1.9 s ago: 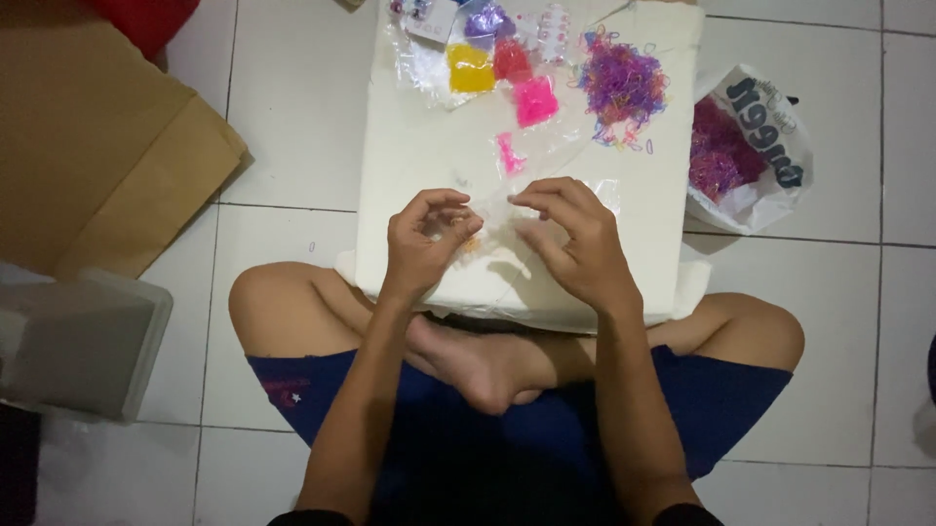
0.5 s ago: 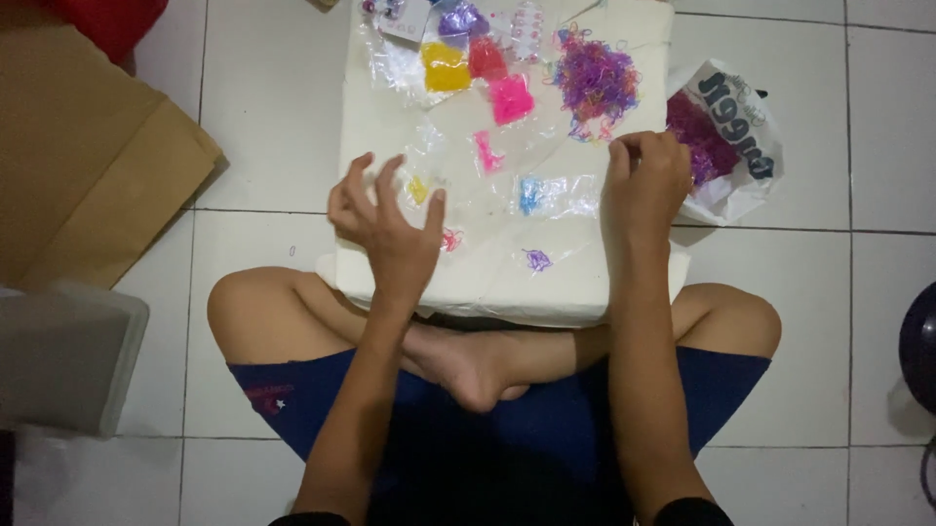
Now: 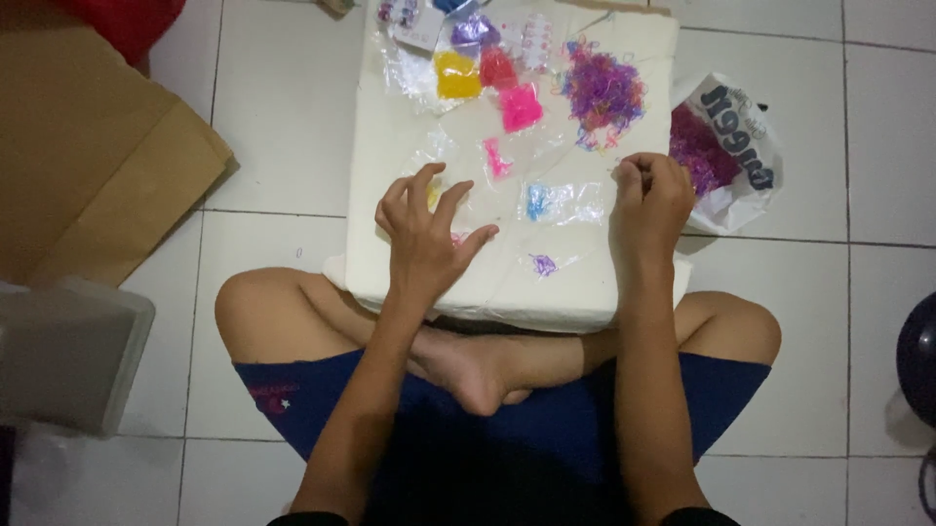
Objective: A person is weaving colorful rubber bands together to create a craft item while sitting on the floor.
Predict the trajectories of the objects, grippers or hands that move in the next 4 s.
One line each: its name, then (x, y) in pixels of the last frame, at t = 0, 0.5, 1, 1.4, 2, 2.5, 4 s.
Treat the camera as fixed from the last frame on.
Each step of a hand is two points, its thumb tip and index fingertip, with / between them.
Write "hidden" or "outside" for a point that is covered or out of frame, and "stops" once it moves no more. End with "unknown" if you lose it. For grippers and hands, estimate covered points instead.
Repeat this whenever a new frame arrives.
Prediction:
left hand: (499, 226)/(475, 191) (552, 260)/(543, 239) (552, 243)/(538, 227) (546, 242)/(533, 226) (544, 237)/(532, 226) (550, 248)/(543, 234) (562, 277)/(556, 239)
right hand: (629, 163)/(622, 168) (620, 163)/(616, 164) (616, 170)/(611, 173) (622, 168)/(611, 167) (620, 187)/(611, 191) (614, 209)/(602, 219) (598, 236)/(593, 239)

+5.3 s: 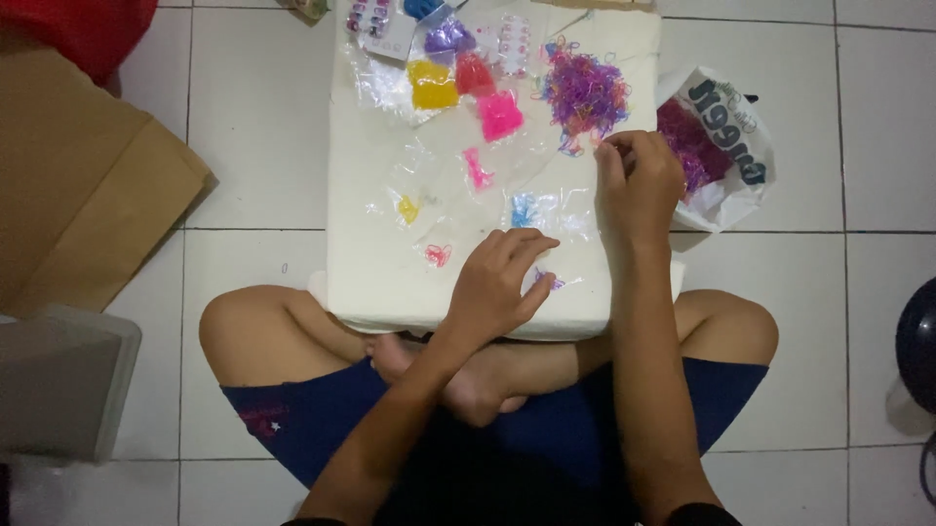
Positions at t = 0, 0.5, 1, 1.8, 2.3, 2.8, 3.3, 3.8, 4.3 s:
left hand: (550, 273)/(555, 241) (551, 276)/(556, 248) (551, 277)/(554, 251) (554, 278)/(554, 252) (554, 279)/(555, 255) (553, 279)/(555, 254) (543, 279)/(554, 267) (425, 240)/(406, 220) (456, 251)/(433, 235)
right hand: (607, 149)/(604, 146) (607, 150)/(606, 149) (604, 162)/(607, 157) (611, 159)/(614, 146) (610, 166)/(612, 160) (613, 167)/(614, 155) (606, 171)/(612, 163) (607, 168)/(600, 165) (595, 173)/(591, 170)

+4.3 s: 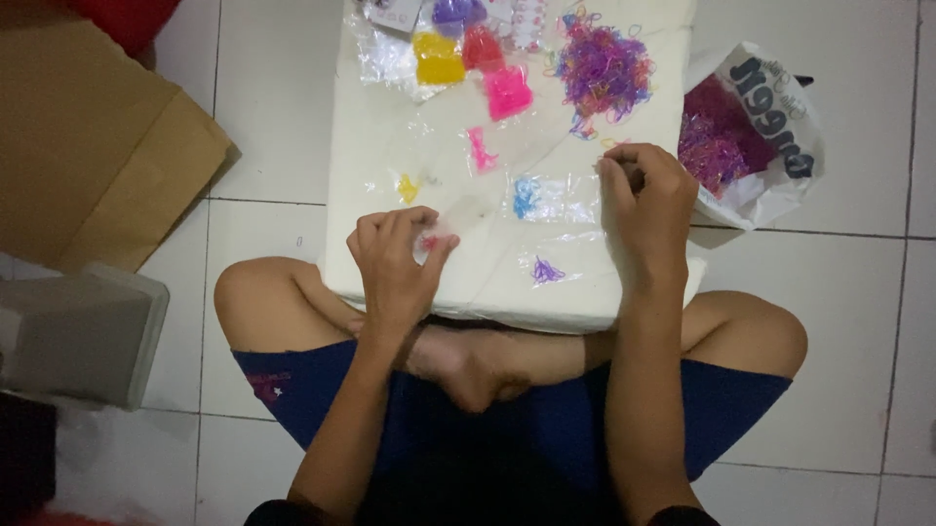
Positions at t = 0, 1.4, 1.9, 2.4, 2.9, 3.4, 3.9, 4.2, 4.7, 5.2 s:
clear bag with red bands: (450, 229) (495, 242) (511, 250) (479, 217) (493, 232) (497, 252) (510, 264) (499, 247) (487, 242) (487, 242)
left hand: (461, 238)/(437, 221) (509, 260)/(493, 229) (519, 274)/(509, 228) (496, 242)/(489, 222) (490, 233)/(500, 241) (491, 241)/(501, 248) (510, 264)/(511, 278) (485, 232)/(499, 235) (469, 221)/(477, 215) (468, 223)/(479, 218)
right hand: (610, 163)/(606, 159) (543, 246)/(534, 237) (534, 241)/(539, 240) (629, 154)/(638, 122) (586, 177)/(581, 156) (511, 244)/(513, 243) (528, 221)/(534, 217) (606, 147)/(617, 126) (590, 125)/(591, 114) (615, 140)/(618, 123)

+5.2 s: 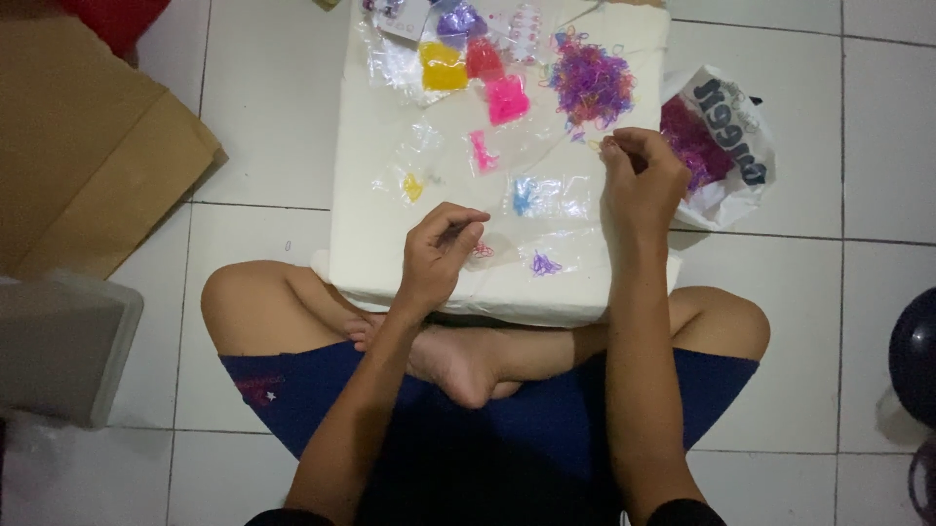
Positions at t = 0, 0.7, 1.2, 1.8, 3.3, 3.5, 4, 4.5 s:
clear bag with red bands: (493, 245) (493, 245) (493, 245) (499, 251) (519, 265) (520, 264) (521, 262) (521, 253)
left hand: (480, 224)/(488, 220) (479, 227)/(486, 220) (475, 236)/(481, 223) (482, 244)/(481, 224) (500, 259)/(508, 256) (501, 259)/(508, 256) (499, 254)/(506, 250) (500, 256)/(505, 236)
right hand: (609, 151)/(613, 135) (602, 154)/(609, 139) (626, 157)/(615, 142) (605, 165)/(601, 166) (568, 242)/(563, 244) (566, 240)/(560, 241) (546, 247)/(543, 233) (552, 232)/(550, 220)

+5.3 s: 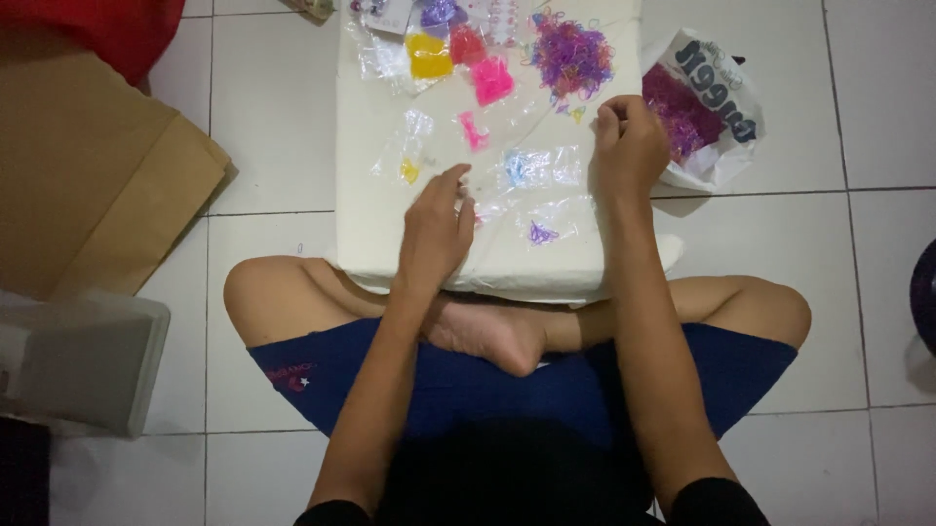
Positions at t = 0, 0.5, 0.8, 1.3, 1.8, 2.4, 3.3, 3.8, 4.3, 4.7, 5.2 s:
clear bag with a few pink bands: (491, 126) (502, 131) (515, 137) (517, 144) (513, 142) (495, 155) (510, 70) stops
clear bag with blue bands: (540, 167) (540, 167) (540, 167) (540, 167) (540, 167) (540, 167) (540, 167) (540, 167) (550, 193) (547, 178) (550, 174)
left hand: (467, 204)/(468, 169) (483, 140)/(479, 115) (506, 141)/(507, 124) (503, 145)/(504, 127) (502, 148)/(502, 129) (479, 151)/(484, 127) (504, 151)/(515, 125) (528, 181)/(534, 169) (540, 194)/(543, 182) (542, 167)/(541, 154) (541, 168)/(541, 157)
right hand: (605, 114)/(603, 112) (600, 118)/(596, 108) (582, 113)/(587, 113) (538, 137)/(545, 144) (545, 131)/(546, 136) (602, 117)/(603, 98) (583, 143)/(586, 133) (590, 143)/(590, 134) (588, 143)/(586, 134) (593, 147)/(594, 139) (584, 167)/(586, 162)

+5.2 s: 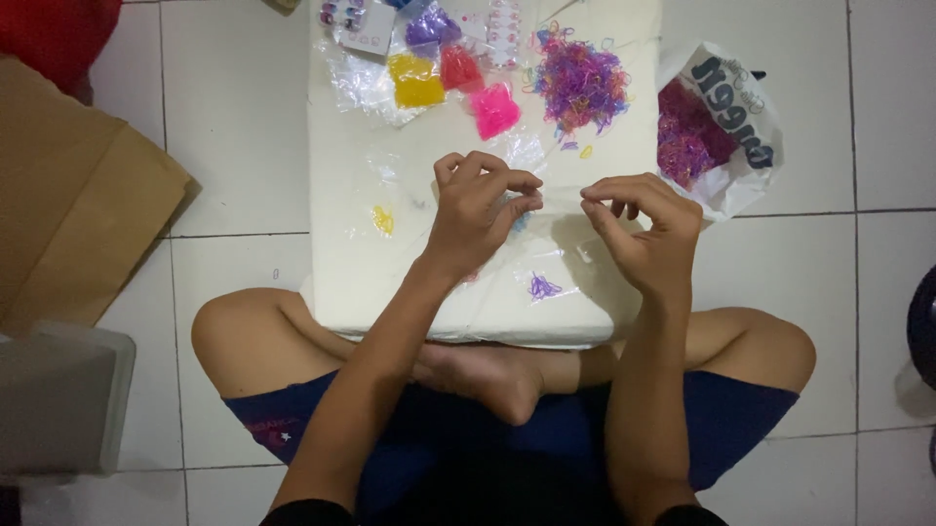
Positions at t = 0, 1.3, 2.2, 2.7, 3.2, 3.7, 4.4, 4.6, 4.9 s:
clear bag with yellow bands: (383, 196) (383, 196) (380, 199) (379, 200) (416, 191) (444, 211) (472, 224) stops
small yellow rubber band: (586, 152) (587, 151) (595, 144) (586, 143) (584, 139) (579, 142) (509, 198) (496, 207) hidden
left hand: (540, 195)/(540, 184) (518, 182)/(529, 160) (426, 161)/(409, 136) (376, 220)/(355, 210) (408, 204)/(385, 184) (432, 214)/(421, 199) (448, 225)/(442, 212) (450, 227)/(444, 213) (454, 232)/(447, 214)
right hand: (587, 196)/(589, 193) (593, 156)/(594, 154) (600, 154)/(601, 142) (592, 153)/(592, 138) (586, 144)/(586, 126) (583, 149)/(581, 142) (512, 190)/(513, 195) (498, 197)/(497, 201) (490, 207)/(490, 209)

